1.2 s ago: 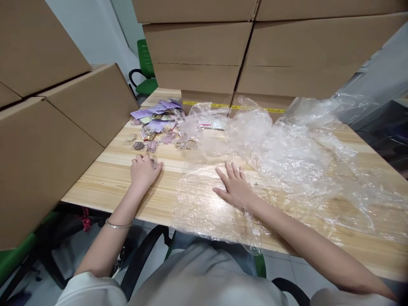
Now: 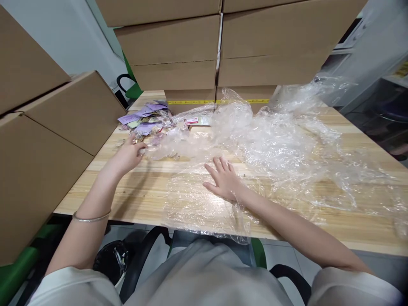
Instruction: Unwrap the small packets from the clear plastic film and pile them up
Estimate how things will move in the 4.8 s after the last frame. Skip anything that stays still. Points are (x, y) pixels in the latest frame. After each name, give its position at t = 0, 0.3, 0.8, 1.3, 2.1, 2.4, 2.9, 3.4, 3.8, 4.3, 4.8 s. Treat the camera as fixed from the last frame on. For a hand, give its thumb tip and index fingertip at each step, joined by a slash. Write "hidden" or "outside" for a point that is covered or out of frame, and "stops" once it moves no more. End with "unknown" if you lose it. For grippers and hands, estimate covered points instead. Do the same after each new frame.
clear plastic film sheet: (205, 202) (205, 202) (205, 202) (205, 202) (205, 197) (203, 194) (207, 193) (207, 189) (206, 178) (211, 178) (215, 179)
small clear packets of trinkets: (143, 150) (138, 146) (171, 127) (166, 153) (182, 194) (208, 191) (209, 191) (209, 191) (209, 179) (210, 179) (212, 183)
crumpled clear film piece: (182, 144) (183, 162) (202, 154) (232, 137) (287, 104) stops
left hand: (141, 154)/(148, 148) (139, 145)/(143, 135) (179, 135)/(186, 125) (177, 153)/(177, 148) (191, 192)/(202, 188) (205, 210)/(219, 187) (163, 184)/(181, 180) (179, 189)/(183, 194) (175, 173)/(171, 189) (185, 179)/(183, 171) (197, 193)/(212, 175)
right hand: (204, 183)/(206, 164) (205, 176)/(209, 174) (200, 138)/(198, 134) unknown

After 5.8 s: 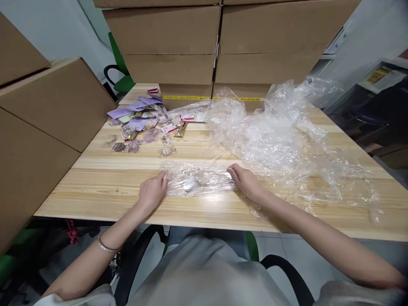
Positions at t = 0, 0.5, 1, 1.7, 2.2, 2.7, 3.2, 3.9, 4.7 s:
clear plastic film sheet: (199, 180) (197, 185) (196, 172) (188, 174) (187, 168) (199, 168) (200, 155) (202, 159) (232, 167)
small clear packets of trinkets: (196, 182) (196, 186) (195, 172) (187, 176) (187, 169) (199, 169) (200, 156) (202, 159) (233, 169)
left hand: (167, 177)/(166, 182) (172, 187)/(173, 180) (171, 174)/(173, 177) (173, 183)/(181, 171) (179, 173)/(185, 169) (197, 157)/(199, 159) (199, 151)/(199, 148) (207, 160)/(202, 148) (211, 166)/(219, 158)
right hand: (229, 169)/(229, 176) (225, 186)/(220, 171) (221, 170)/(218, 173) (191, 184)/(185, 169) (199, 171)/(188, 161) (205, 166)/(195, 147) (210, 155)/(202, 142) (199, 163)/(198, 156) (230, 177)/(231, 152)

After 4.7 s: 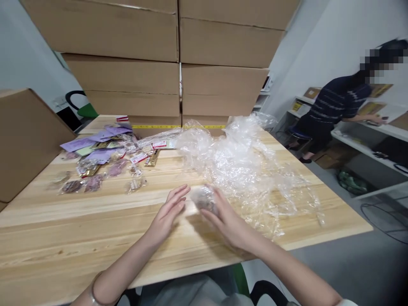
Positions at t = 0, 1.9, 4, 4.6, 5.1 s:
clear plastic film sheet: hidden (216, 111) (119, 212) (132, 244) (166, 212)
left hand: (183, 201)/(191, 190) (180, 194)/(184, 186) (90, 270)/(81, 284) (89, 203)/(86, 244) (140, 204)/(141, 205)
right hand: (202, 210)/(201, 184) (220, 136)/(216, 119) (182, 213)/(181, 191) (177, 188)/(156, 211) (182, 193)/(178, 196)

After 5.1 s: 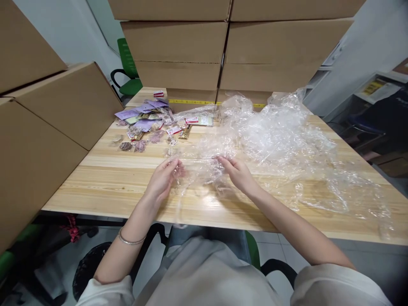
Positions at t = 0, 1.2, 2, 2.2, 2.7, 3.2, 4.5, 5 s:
clear plastic film sheet: (201, 173) (203, 177) (201, 184) (196, 184) (194, 187) (194, 187) (194, 187) (201, 179)
small clear packets of metal trinkets: (172, 148) (172, 148) (172, 148) (172, 148) (172, 148) (171, 145) (202, 184) (202, 184)
left hand: (182, 160)/(180, 164) (193, 175)/(197, 178) (158, 191)/(147, 184) (187, 192)/(186, 172) (183, 175)/(186, 166) (177, 148)/(167, 145) (154, 193)/(168, 185) (161, 209)/(167, 196)
right hand: (217, 158)/(211, 162) (218, 181)/(223, 159) (247, 164)/(244, 159) (206, 184)/(200, 170) (204, 194)/(203, 172) (205, 192)/(203, 172) (248, 219)/(226, 199) (243, 179)/(241, 189)

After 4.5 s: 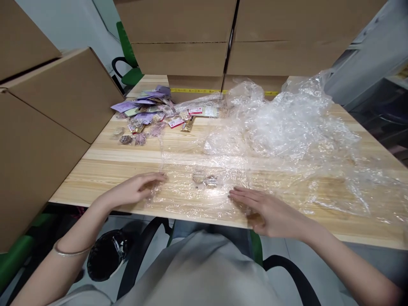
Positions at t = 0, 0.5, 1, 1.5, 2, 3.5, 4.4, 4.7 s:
clear plastic film sheet: (201, 183) (203, 175) (199, 176) (198, 178) (196, 179) (194, 178) (173, 181) (181, 182)
small clear packets of metal trinkets: (205, 180) (205, 180) (198, 182) (196, 185) (196, 187) (190, 182) (174, 183) (183, 183)
left hand: (155, 188)/(169, 181) (162, 205)/(168, 191) (162, 172)/(158, 181) (169, 202)/(180, 184) (161, 195)/(169, 184) (200, 199)/(202, 175) (155, 178)/(143, 170) (167, 185)/(174, 171)
right hand: (252, 219)/(229, 196) (249, 177)/(246, 186) (238, 164)/(240, 170) (239, 192)/(226, 172) (242, 183)/(233, 189) (222, 149)/(213, 145) (190, 201)/(180, 185) (194, 197)/(183, 185)

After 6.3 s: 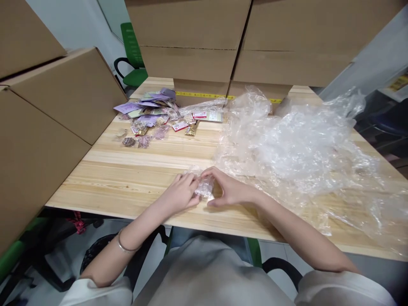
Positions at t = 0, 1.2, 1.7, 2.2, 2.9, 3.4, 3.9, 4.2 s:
clear plastic film sheet: (203, 184) (225, 171) (297, 118) (352, 77) hidden hidden hidden hidden
small clear packets of metal trinkets: (203, 185) (225, 172) (297, 119) (352, 77) hidden hidden hidden hidden
clear plastic film sheet: hidden hidden hidden (298, 124) (305, 125) (213, 161) (193, 176) (191, 176)
left hand: (198, 194)/(201, 181) (217, 185)/(237, 187) (237, 196)/(260, 189) (232, 181)/(249, 168) (234, 180)/(245, 171) (186, 138)/(199, 144) (178, 142)/(187, 149) (157, 142)/(165, 144)
right hand: (210, 198)/(201, 177) (235, 190)/(226, 163) unknown

